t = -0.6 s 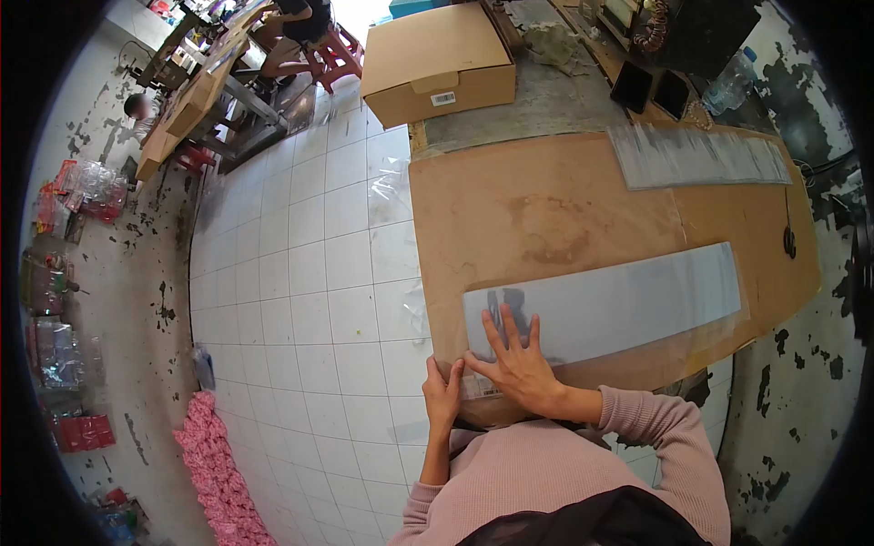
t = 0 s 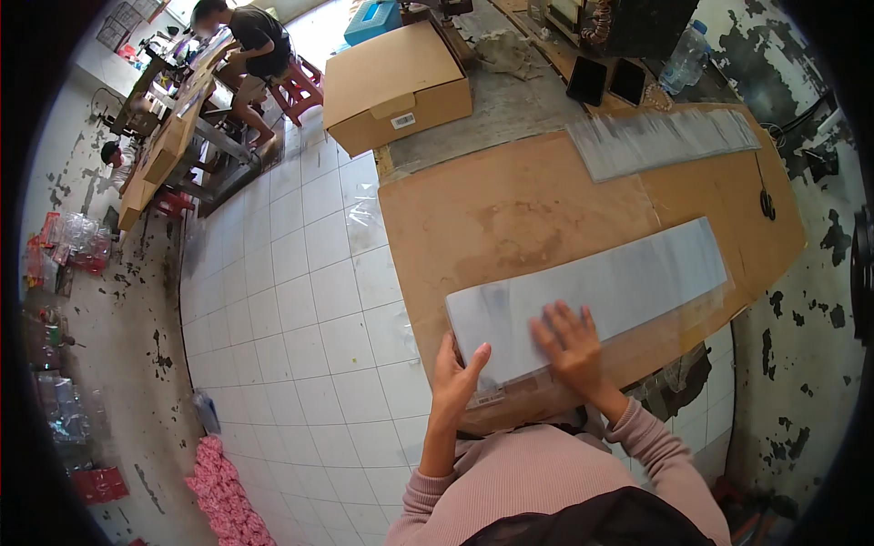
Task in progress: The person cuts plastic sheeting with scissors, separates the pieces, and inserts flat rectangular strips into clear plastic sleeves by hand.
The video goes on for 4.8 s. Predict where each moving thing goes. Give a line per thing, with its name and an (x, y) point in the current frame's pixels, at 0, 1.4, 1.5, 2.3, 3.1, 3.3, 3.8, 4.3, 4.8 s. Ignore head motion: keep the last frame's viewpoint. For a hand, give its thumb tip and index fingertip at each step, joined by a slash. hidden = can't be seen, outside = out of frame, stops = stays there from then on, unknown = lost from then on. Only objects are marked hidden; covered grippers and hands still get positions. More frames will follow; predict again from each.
stack of long translucent plastic strips: (594, 298) (595, 297) (595, 297) (597, 293) (678, 283) (644, 285) (626, 297) (621, 299) (629, 293)
clear plastic film piece: hidden hidden hidden (396, 338) (279, 411) (317, 376) hidden hidden hidden
left hand: (490, 345)/(475, 328) (380, 344)/(366, 332) (433, 338)/(414, 329) (418, 356)/(414, 364) (237, 422)/(246, 429) (304, 413)/(306, 412) (444, 348)/(427, 339) (440, 352)/(429, 356) (433, 351)/(426, 360)
right hand: (550, 342)/(543, 315) (687, 300)/(696, 306) (630, 290)/(661, 284) (521, 338)/(514, 316) (816, 294)/(821, 266) (764, 259)/(754, 255) (691, 292)/(718, 281) (546, 355)/(541, 320) (565, 341)/(569, 308)

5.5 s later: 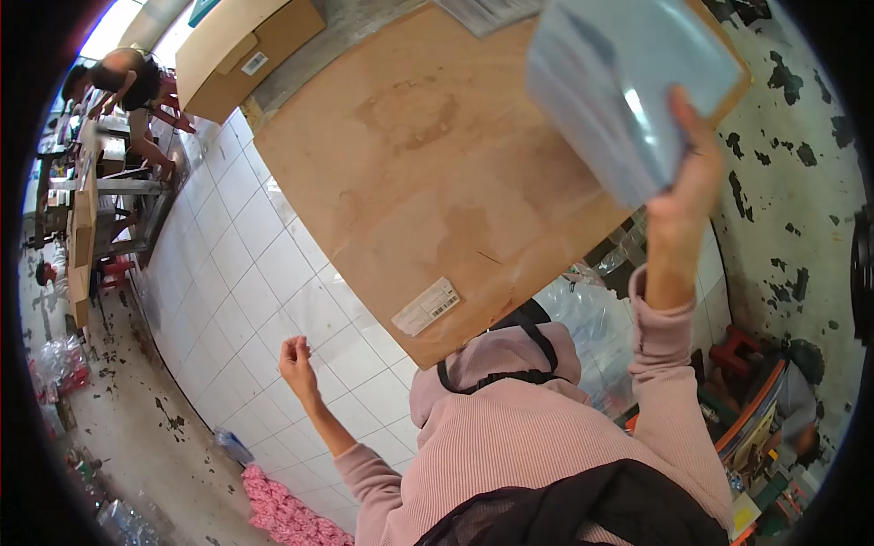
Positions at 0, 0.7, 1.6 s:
stack of long translucent plastic strips: (628, 89) (559, 153) (544, 157)
left hand: (300, 337)/(304, 340) (377, 268)/(336, 259) (368, 297)/(375, 305)
right hand: (680, 95)/(671, 81) (678, 91)/(665, 91) (534, 206)/(506, 169)

